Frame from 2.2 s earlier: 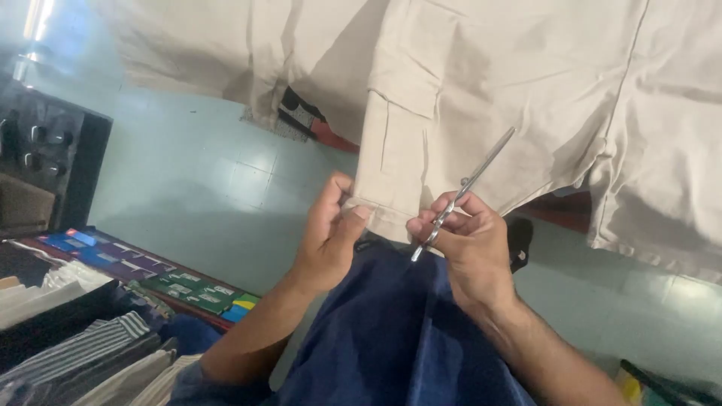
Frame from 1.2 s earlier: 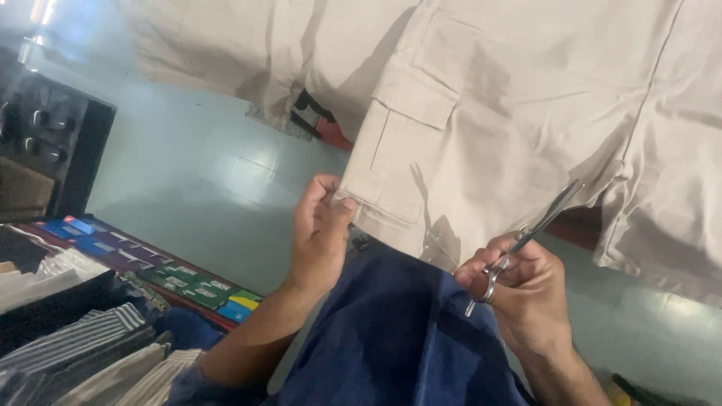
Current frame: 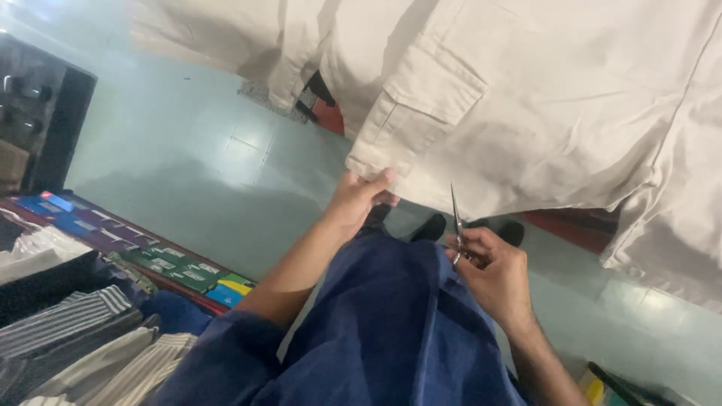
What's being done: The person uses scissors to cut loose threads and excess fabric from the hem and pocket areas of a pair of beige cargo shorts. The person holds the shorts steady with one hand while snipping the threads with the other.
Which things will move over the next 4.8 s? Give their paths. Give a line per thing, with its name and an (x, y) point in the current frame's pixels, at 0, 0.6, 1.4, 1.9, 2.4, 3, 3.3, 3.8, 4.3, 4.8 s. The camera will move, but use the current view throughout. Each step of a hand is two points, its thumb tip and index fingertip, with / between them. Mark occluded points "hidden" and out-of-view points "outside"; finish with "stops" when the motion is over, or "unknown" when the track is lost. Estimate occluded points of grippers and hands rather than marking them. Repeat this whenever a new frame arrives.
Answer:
beige cargo shorts: (615, 107) (587, 121) (598, 120) (591, 114) (572, 109) (564, 119) (568, 120) (561, 115) stops
silver metal scissors: (458, 228) (448, 227) (441, 221) (470, 218) (448, 223) (428, 229) (429, 228) (430, 231) (413, 220) (405, 218)
left hand: (396, 173)/(388, 162) (401, 236)/(390, 199) (418, 238)/(401, 204) (404, 252)/(393, 207) (363, 195)/(357, 180) (383, 210)/(375, 191) (382, 213)/(373, 191) (372, 196)/(380, 187) (356, 190)/(360, 188) (360, 186)/(363, 188)
right hand: (449, 254)/(454, 242) (466, 241)/(461, 223) (462, 233)/(456, 214) (476, 232)/(473, 215) (463, 237)/(457, 220) (449, 238)/(440, 222) (451, 239)/(441, 222) (449, 238)/(440, 224) (447, 228)/(436, 212) (429, 236)/(425, 220)

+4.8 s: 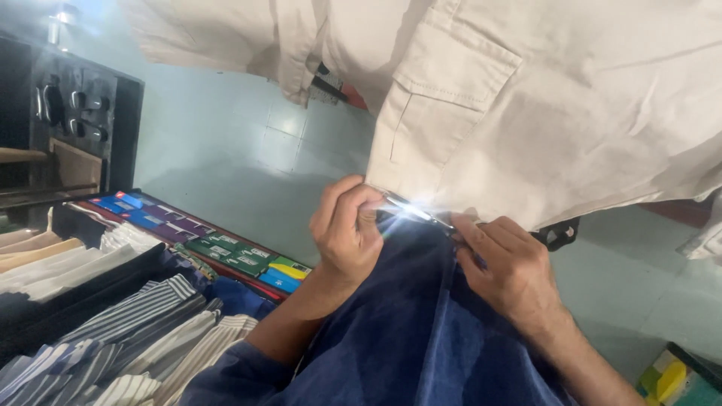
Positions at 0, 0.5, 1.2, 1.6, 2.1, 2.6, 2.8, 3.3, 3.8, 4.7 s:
beige cargo shorts: (615, 101) (602, 99) (602, 92) (605, 88) (604, 87) (608, 86) stops
left hand: (374, 197)/(380, 195) (373, 191)/(378, 197) (377, 191)/(379, 197) (374, 190)/(379, 195) (374, 191)/(380, 198) (376, 196)/(380, 203) (376, 196)/(380, 205) (375, 198)/(381, 208) (376, 203)/(380, 211) (379, 206)/(386, 214)
right hand: (460, 237)/(455, 221) (465, 272)/(444, 261) (463, 268)/(439, 256) (469, 268)/(445, 257) (467, 261)/(444, 252) (470, 262)/(447, 255) (469, 260)/(445, 253) (464, 265)/(443, 259) (481, 259)/(452, 258) (468, 242)/(457, 242)

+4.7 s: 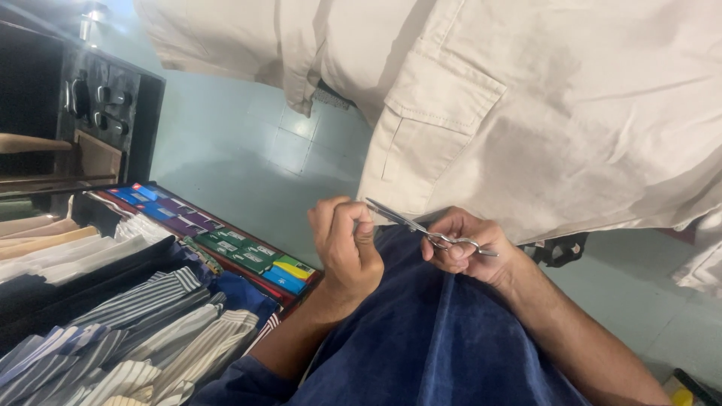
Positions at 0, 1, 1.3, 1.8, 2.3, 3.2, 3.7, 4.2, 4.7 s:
beige cargo shorts: (604, 113) (602, 114) (609, 107) (609, 107) (611, 129) (637, 133) (639, 130) (641, 129) (677, 129)
silver metal scissors: (419, 228) (414, 224) (461, 242) (491, 256) (478, 261) (471, 253) (516, 236) (520, 230) (527, 244)
left hand: (366, 219)/(374, 226) (359, 227)/(370, 232) (336, 195)/(335, 196) (376, 190)/(367, 163) (377, 238)/(378, 218) (393, 250)/(395, 234) (389, 245)/(389, 230) (390, 247)/(388, 229) (434, 226)/(425, 213)
right hand: (454, 258)/(444, 256) (449, 259)/(427, 254) (503, 283)/(468, 273) (516, 306)/(490, 272) (431, 288)/(449, 266) (409, 240)/(436, 244) (443, 237)/(475, 230) (451, 222)/(470, 231) (473, 259)/(511, 238)

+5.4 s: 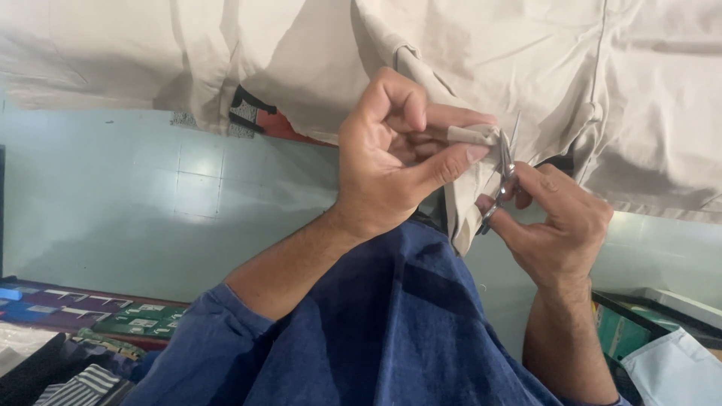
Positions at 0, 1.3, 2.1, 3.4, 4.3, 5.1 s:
beige cargo shorts: (570, 73) (566, 72) (567, 72) (578, 57) (511, 49) (689, 50)
silver metal scissors: (508, 169) (505, 169) (512, 180) (411, 238) (580, 274) outside
left hand: (478, 153)/(424, 127) (472, 151)/(415, 132) (477, 144)/(415, 129) (320, 175)/(319, 185) (497, 202)/(495, 196) outside/(712, 235)
right hand: (484, 184)/(501, 182) (483, 186)/(502, 178) (500, 171)/(512, 183) (411, 265)/(410, 244) (592, 278)/(573, 273) (721, 310)/(720, 305)

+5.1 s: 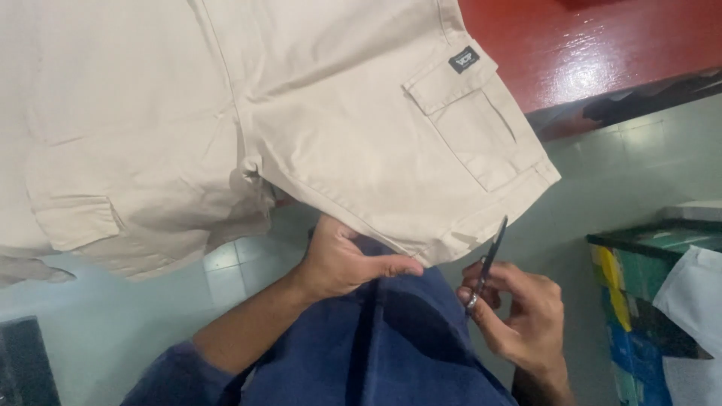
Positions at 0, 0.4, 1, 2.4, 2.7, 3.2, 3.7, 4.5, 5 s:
beige cargo shorts: (231, 113) (222, 88) (230, 84) (231, 76) stops
silver metal scissors: (485, 271) (518, 244) (600, 198) (463, 207) (462, 204) (463, 203) (480, 210) (475, 224) (470, 219)
left hand: (422, 270)/(409, 224) (437, 232)/(424, 219) (451, 197)/(451, 178) (439, 182)/(444, 153) (445, 181)/(444, 165) (440, 175)/(438, 171) (438, 167)/(441, 162) (410, 211)/(420, 150) (415, 211)/(420, 147)
right hand: (460, 289)/(465, 281) (512, 260)/(521, 249) (493, 215)/(525, 206) (454, 216)/(471, 192) (460, 212)/(471, 185) (466, 213)/(471, 191) (467, 234)/(479, 212) (494, 248)/(486, 215) (494, 236)/(481, 206)

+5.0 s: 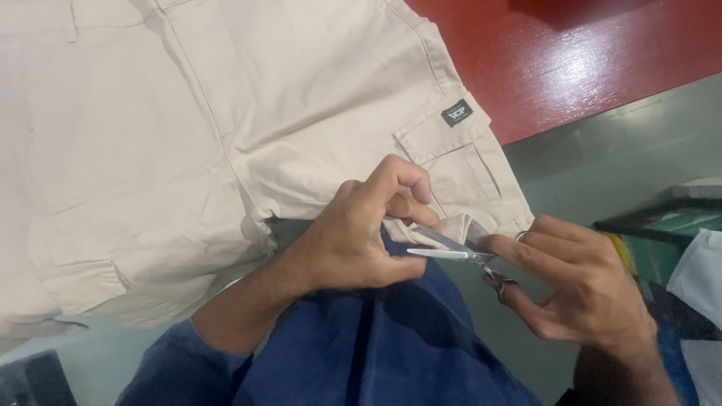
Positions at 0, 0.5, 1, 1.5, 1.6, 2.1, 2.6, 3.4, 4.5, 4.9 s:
silver metal scissors: (474, 256) (471, 252) (470, 250) (486, 251) (480, 255) (472, 249) (465, 246) (473, 245) (458, 238) (462, 236)
left hand: (418, 261)/(416, 199) (419, 260)/(416, 202) (420, 255)/(416, 204) (443, 252)/(441, 199) (442, 255)/(435, 193) (450, 230)/(443, 226) (449, 227)/(437, 237) (448, 217)/(439, 231) (446, 224)/(436, 232) (448, 224)/(437, 230)
right hand: (500, 272)/(484, 244) (501, 258)/(484, 240) (510, 255)/(488, 242) (496, 264)/(501, 242) (495, 266)/(496, 245) (469, 265)/(484, 246) (466, 265)/(473, 255) (481, 263)/(482, 260) (454, 273)/(466, 243) (461, 269)/(471, 248)

